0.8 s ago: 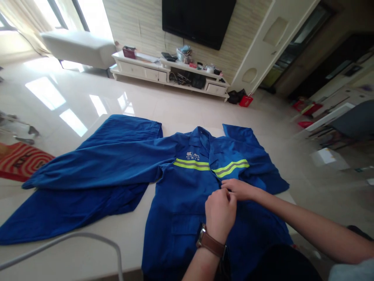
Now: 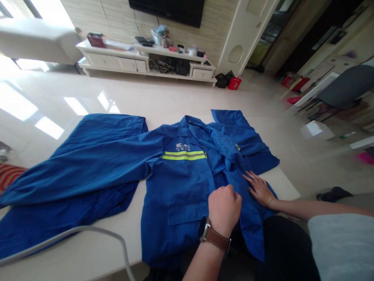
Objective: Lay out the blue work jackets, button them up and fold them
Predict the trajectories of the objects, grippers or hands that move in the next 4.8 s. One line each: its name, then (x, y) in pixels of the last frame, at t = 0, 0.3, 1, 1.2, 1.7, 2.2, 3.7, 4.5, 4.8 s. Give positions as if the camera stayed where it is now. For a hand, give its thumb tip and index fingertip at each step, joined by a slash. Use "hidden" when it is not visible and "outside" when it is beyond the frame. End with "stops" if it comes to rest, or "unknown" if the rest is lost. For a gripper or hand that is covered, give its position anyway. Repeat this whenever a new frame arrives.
left hand: (236, 194)/(235, 198) (238, 203)/(239, 202) (243, 213)/(242, 211) (243, 213)/(242, 212) (247, 216)/(245, 216) (247, 217)/(246, 215) (251, 222)/(250, 219) stops

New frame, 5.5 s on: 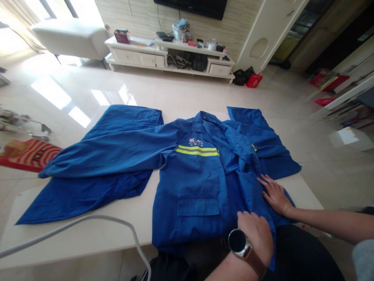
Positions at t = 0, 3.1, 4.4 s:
blue work jacket with reflective stripes: (207, 175) (227, 175) (238, 205)
left hand: (264, 226)/(261, 223) (231, 202)/(229, 200) (228, 247)/(224, 241)
right hand: (262, 190)/(257, 178) (240, 198)/(237, 198) (340, 248)/(303, 223)

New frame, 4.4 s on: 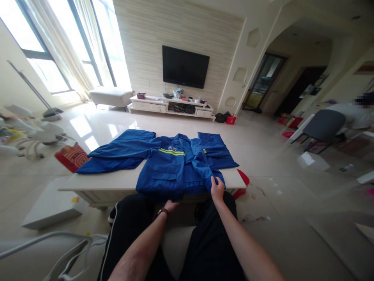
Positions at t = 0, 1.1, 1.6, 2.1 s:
blue work jacket with reflective stripes: (177, 164) (175, 164) (177, 171) (175, 177)
left hand: (179, 203)/(179, 202) (152, 172)/(152, 168) unknown
right hand: (214, 176)/(213, 177) (216, 173)/(215, 173) (210, 177)/(209, 181) (200, 195)/(201, 194)

